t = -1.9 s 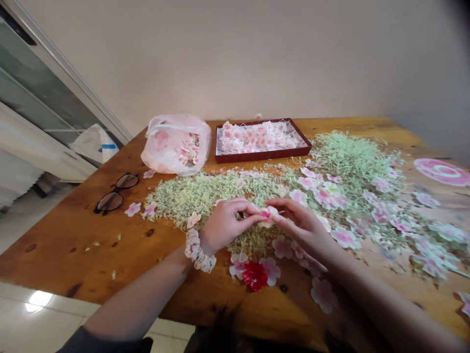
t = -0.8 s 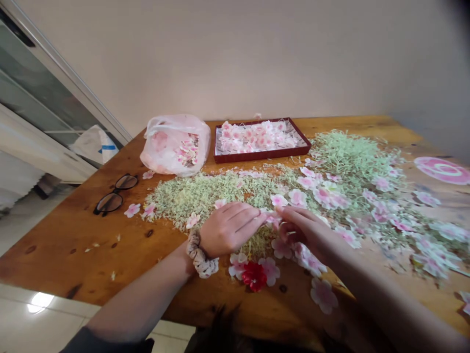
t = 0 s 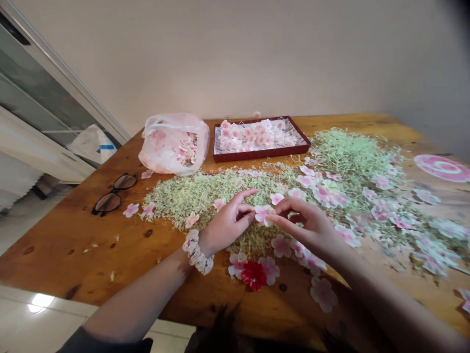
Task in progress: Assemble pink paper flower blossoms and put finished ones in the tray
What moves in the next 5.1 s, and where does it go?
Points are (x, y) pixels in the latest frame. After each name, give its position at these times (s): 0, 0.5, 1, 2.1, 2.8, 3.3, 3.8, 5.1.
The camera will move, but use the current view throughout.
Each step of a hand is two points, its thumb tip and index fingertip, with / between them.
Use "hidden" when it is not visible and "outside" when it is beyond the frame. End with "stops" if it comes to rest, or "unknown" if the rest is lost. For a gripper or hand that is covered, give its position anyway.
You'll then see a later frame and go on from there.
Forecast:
left hand: (259, 213)/(258, 191) (259, 215)/(261, 192) (263, 216)/(263, 198) (263, 214)/(261, 202) (264, 216)/(261, 201) stops
right hand: (273, 219)/(275, 220) (268, 221)/(270, 224) (268, 219)/(272, 224) (269, 217)/(274, 213) (269, 217)/(272, 211) (270, 217)/(274, 210) (270, 219)/(273, 210) (283, 219)/(285, 223)

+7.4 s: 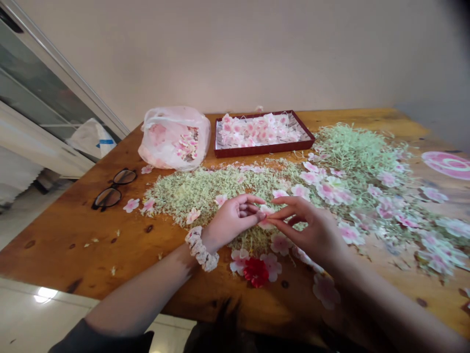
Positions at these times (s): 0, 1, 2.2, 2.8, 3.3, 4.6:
pink paper blossom: (267, 218) (270, 214) (297, 196) (279, 244) stops
left hand: (267, 216)/(265, 204) (268, 215)/(268, 207) (256, 236)/(248, 237) (266, 235)/(273, 235) (265, 235)/(269, 231) (260, 233)/(267, 229)
right hand: (272, 222)/(272, 204) (271, 218)/(273, 200) (295, 198)/(294, 197) (282, 242)/(282, 246) (284, 237)/(280, 240) (284, 240)/(275, 240)

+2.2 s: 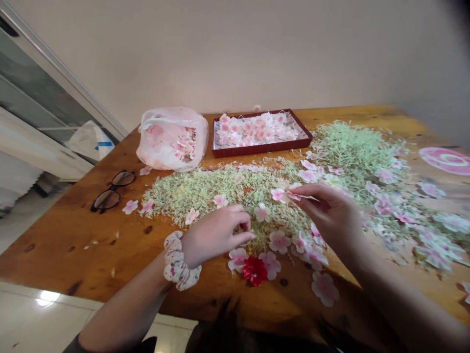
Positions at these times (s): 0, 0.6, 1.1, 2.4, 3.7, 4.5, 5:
pink paper blossom: (293, 194) (274, 242) (275, 239) (274, 241) (272, 237) (260, 213) (266, 213)
left hand: (254, 235)/(246, 236) (263, 234)/(271, 234) (262, 233)/(266, 229) (257, 232)/(265, 227) (265, 236)/(259, 241) (266, 221)/(262, 226) (268, 220)/(264, 230)
right hand: (292, 197)/(291, 195) (280, 240)/(278, 244) (281, 235)/(277, 238) (281, 238)/(272, 238) (275, 235)/(274, 238) (281, 226)/(264, 216) (299, 204)/(286, 203)

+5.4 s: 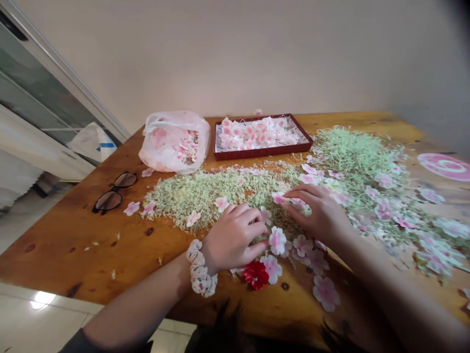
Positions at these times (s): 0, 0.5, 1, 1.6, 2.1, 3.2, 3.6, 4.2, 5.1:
small pink paper petal: (265, 215) (263, 214) (243, 195) stops
pink paper flower petals: (280, 197) (285, 192) (277, 197) (260, 220) (272, 215) (279, 204) (281, 209) (266, 230) (275, 236)
small pink paper petal: hidden hidden hidden hidden hidden (251, 199) (250, 205) (251, 209) (251, 209)
left hand: (268, 239)/(264, 237) (261, 216)/(256, 210) (250, 198)/(248, 193) (270, 225)/(254, 226) (268, 215)/(264, 219) (247, 201)/(251, 200) (242, 199)/(241, 202) (240, 191)/(241, 197) (267, 243)/(270, 240)
right hand: (287, 204)/(285, 198) (295, 196)/(292, 196) (293, 206)/(287, 204) (269, 228)/(269, 226) (279, 209)/(280, 214) (285, 203)/(282, 198) (284, 206)/(282, 207) (265, 224)/(259, 224) (270, 225)/(276, 227)

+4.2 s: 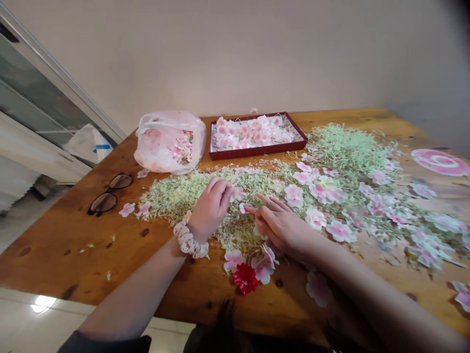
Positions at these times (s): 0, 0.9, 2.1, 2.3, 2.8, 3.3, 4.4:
pink paper flower petals: (260, 228) (267, 234) (261, 214) (260, 213) (262, 212) (257, 207) (256, 207)
left hand: (234, 190)/(235, 197) (259, 242)/(262, 239) (263, 213)/(259, 223) (260, 210)/(262, 215) (262, 214)/(262, 217) (257, 209)/(254, 216) (256, 207)/(254, 214)
right hand: (259, 222)/(254, 223) (262, 223)/(269, 225) (268, 212)/(269, 205) (269, 212)/(270, 205) (268, 212)/(270, 206) (273, 213)/(274, 213) (278, 203)/(273, 197)

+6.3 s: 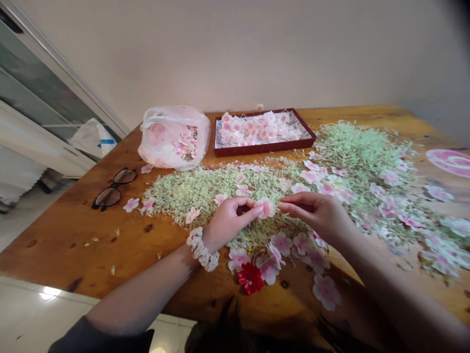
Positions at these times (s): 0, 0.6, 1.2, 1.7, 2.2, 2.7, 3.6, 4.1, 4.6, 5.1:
pink paper flower petals: (264, 207) (269, 212) (267, 212) (269, 211) (271, 211) (272, 209) (295, 201) (284, 233) (282, 237) (281, 233)
left hand: (265, 209)/(263, 215) (272, 215)/(270, 220) (270, 214)/(270, 214) (269, 212)/(273, 210) (269, 211)/(276, 209) (268, 219)/(271, 214) (269, 241)/(265, 240) (266, 223)/(268, 223) (268, 230)/(270, 229) (262, 229)/(272, 229)
right hand: (281, 207)/(278, 204) (275, 214)/(275, 215) (273, 210)/(274, 214) (275, 213)/(275, 215) (272, 213)/(274, 204) (276, 211)/(271, 208) (290, 205)/(290, 203) (281, 232)/(279, 232) stops

